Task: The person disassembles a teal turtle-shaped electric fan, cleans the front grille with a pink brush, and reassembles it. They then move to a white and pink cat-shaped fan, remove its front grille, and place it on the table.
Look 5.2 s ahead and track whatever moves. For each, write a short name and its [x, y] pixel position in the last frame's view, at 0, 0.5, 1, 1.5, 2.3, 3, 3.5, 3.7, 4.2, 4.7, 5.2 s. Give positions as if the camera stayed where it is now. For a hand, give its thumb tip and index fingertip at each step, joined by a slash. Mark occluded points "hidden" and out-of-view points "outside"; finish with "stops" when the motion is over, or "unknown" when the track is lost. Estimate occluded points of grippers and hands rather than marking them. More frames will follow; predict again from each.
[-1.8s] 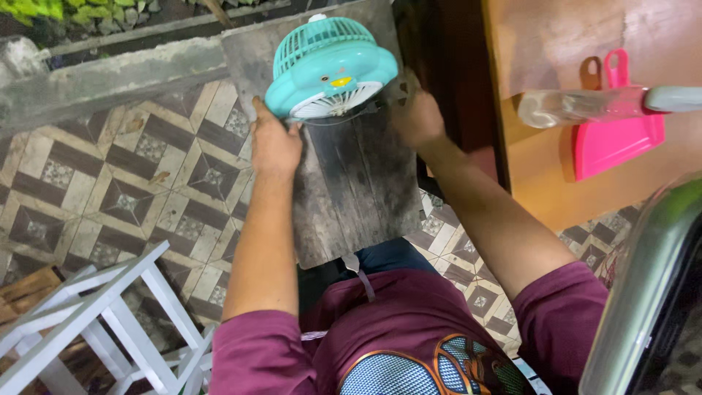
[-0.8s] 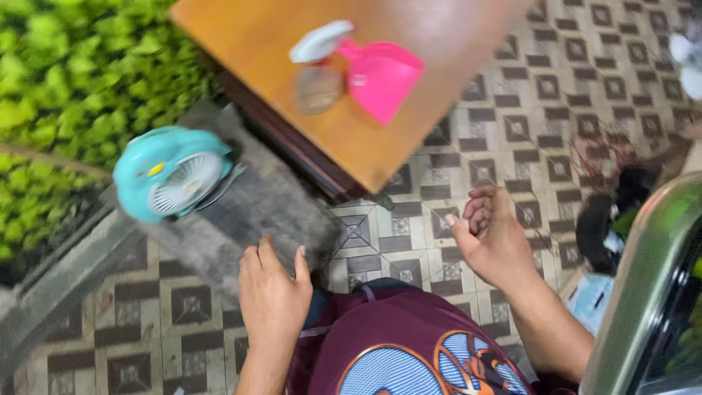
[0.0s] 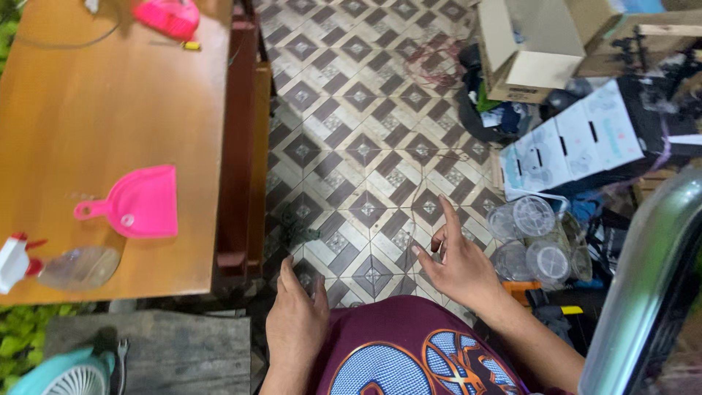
left hand: [321, 281]/[285, 257] [318, 287]/[282, 263] [334, 284]/[300, 273] [357, 261]/[327, 258] [315, 156]/[289, 149] [329, 102]/[300, 95] [320, 86]/[284, 79] [312, 83]/[286, 84] [290, 68]/[265, 71] [293, 75]/[270, 76] [304, 106]/[279, 101]
right hand: [418, 253]/[446, 198] [429, 250]/[461, 201] [439, 236]/[459, 195] [453, 211]/[471, 176] [382, 122]/[396, 86] [373, 54]/[379, 15] [356, 29]/outside [342, 28]/outside [309, 16]/outside [319, 26]/outside [346, 67]/[349, 30]

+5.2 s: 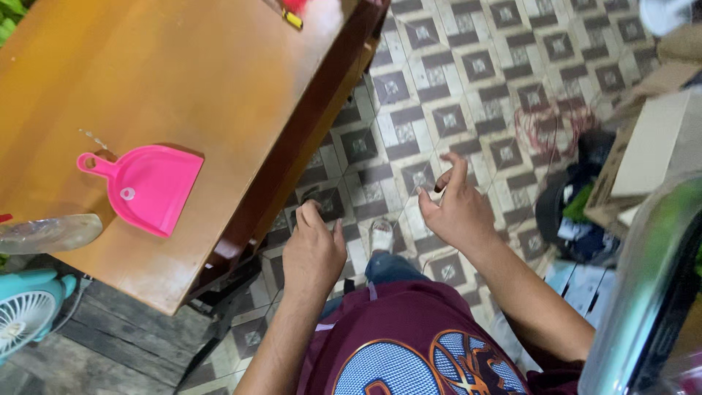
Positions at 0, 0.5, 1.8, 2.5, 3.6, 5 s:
pink dustpan: [151, 187] [151, 187] [151, 187] [151, 187] [151, 187] [189, 226]
pink hand brush: [294, 4] [294, 4] [294, 4] [294, 4] [289, 10] [199, 135]
yellow-handled screwdriver: [287, 14] [287, 14] [287, 14] [287, 14] [280, 103] [195, 268]
left hand: [340, 225]/[314, 208] [316, 314]/[295, 305] [260, 271]/[242, 259] [276, 158]/[267, 159] [306, 101]/[292, 90] [166, 273]/[152, 276]
right hand: [419, 194]/[449, 155] [385, 298]/[402, 264] [356, 265]/[365, 235] [338, 143]/[345, 118] [341, 40]/[330, 11] [223, 107]/[219, 97]

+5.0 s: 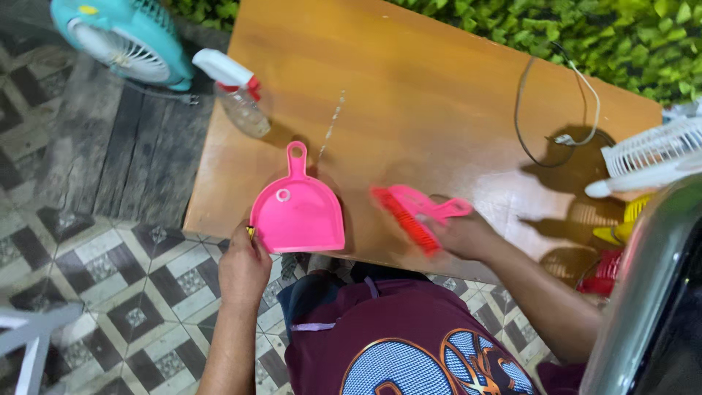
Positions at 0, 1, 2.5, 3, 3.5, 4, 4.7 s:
pink dustpan: [297, 212] [184, 319] [325, 208] [331, 222] [340, 212] [345, 209] [348, 196]
pink hand brush: [415, 213] [264, 219] [493, 254] [429, 82] [352, 86] [388, 84] [477, 181]
yellow-handled screwdriver: [251, 232] outside [279, 217] [286, 229] [296, 217] [302, 212] [370, 194]
left hand: [259, 234]/[248, 220] [152, 373]/[138, 355] [282, 223]/[278, 209] [296, 236]/[288, 235] [304, 227]/[297, 217] [308, 225]/[300, 215] [364, 219]/[357, 195]
right hand: [436, 210]/[439, 199] [286, 220]/[285, 211] [501, 257]/[497, 245] [436, 90]/[448, 89] [364, 89]/[363, 84] [399, 85]/[397, 80] [483, 184]/[490, 188]

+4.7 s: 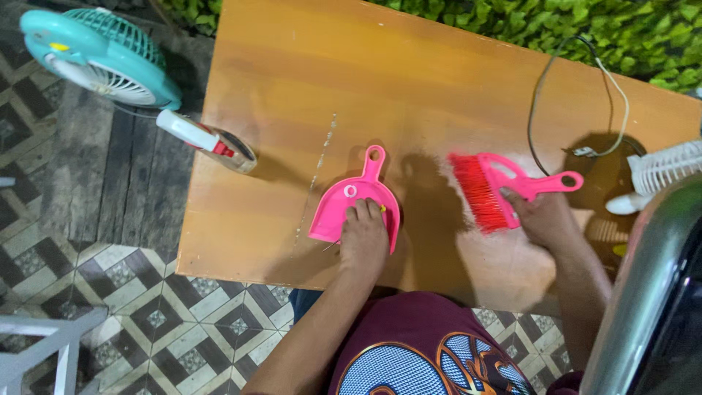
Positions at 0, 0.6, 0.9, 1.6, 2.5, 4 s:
pink dustpan: [355, 208] [364, 217] [362, 222] [506, 248] [520, 270] [483, 250]
pink hand brush: [497, 190] [512, 135] [493, 181] [630, 308] [407, 235] [594, 241]
yellow-handled screwdriver: [380, 210] [381, 221] [382, 226] [521, 247] [542, 292] [542, 292]
left hand: [373, 229]/[364, 204] [406, 258]/[388, 221] [408, 259]/[388, 223] [513, 283]/[520, 254] [380, 241]/[375, 223] [440, 246]/[436, 238]
right hand: [502, 190]/[509, 192] [516, 139]/[525, 143] [504, 185]/[507, 177] [636, 319]/[635, 317] [423, 233]/[413, 231] [551, 286]/[585, 289]

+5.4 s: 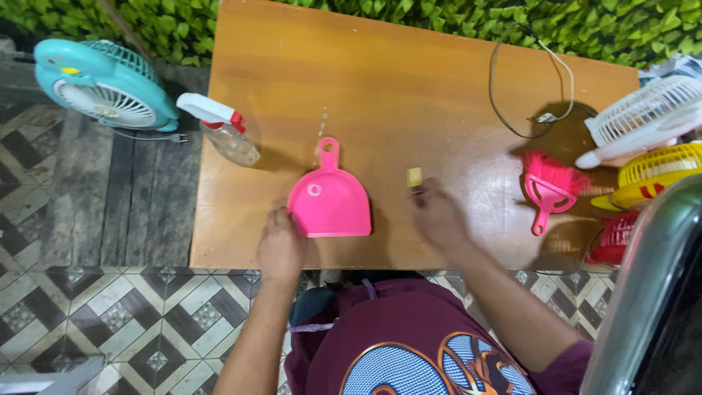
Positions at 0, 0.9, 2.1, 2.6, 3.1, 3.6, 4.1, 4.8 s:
yellow-handled screwdriver: [416, 182] [577, 211] [646, 221] stops
white and pink cat-shaped fan: [645, 118] [645, 118] [638, 115] [479, 162] [457, 195] [448, 193] [471, 191] [463, 203]
left hand: [295, 216]/[287, 214] [278, 225]/[255, 220] [433, 204]/[421, 186] [416, 171]/[412, 163] [419, 166]/[405, 157] [406, 252]/[384, 216] [443, 244]/[429, 202] [419, 196]/[413, 217]
right hand: [417, 198]/[419, 193] [528, 217]/[546, 218] [689, 89]/[700, 105] [531, 159]/[531, 139] [479, 224]/[479, 205] [521, 210]/[523, 190] [546, 183]/[539, 164] [485, 148]/[487, 134]

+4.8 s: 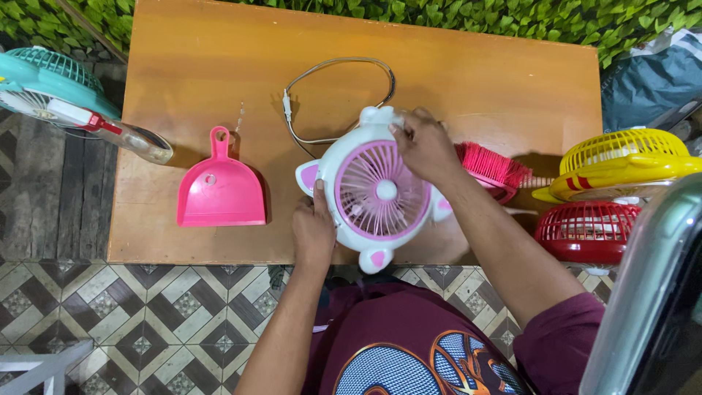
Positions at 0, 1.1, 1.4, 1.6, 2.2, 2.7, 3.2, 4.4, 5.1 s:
white and pink cat-shaped fan: [376, 187] [376, 173] [376, 173] [375, 173] [375, 173] [375, 174] [373, 172] [375, 161] [370, 143]
pink fan grille with white cap: [384, 190] [382, 177] [381, 175] [381, 174] [380, 175] [379, 177] [380, 176] [381, 159] [397, 124]
left hand: [319, 181]/[327, 203] [370, 205]/[333, 169] [369, 203]/[331, 167] [368, 204]/[330, 168] [366, 205]/[329, 167] [368, 204]/[330, 168] [365, 204]/[327, 169] [368, 188]/[329, 152] [361, 174]/[323, 140]
right hand: [390, 129]/[393, 114] [382, 188]/[385, 158] [380, 188]/[379, 163] [377, 187]/[395, 160] [377, 191]/[391, 155] [379, 190]/[379, 160] [376, 188]/[390, 158] [373, 170]/[383, 148] [390, 134]/[397, 111]

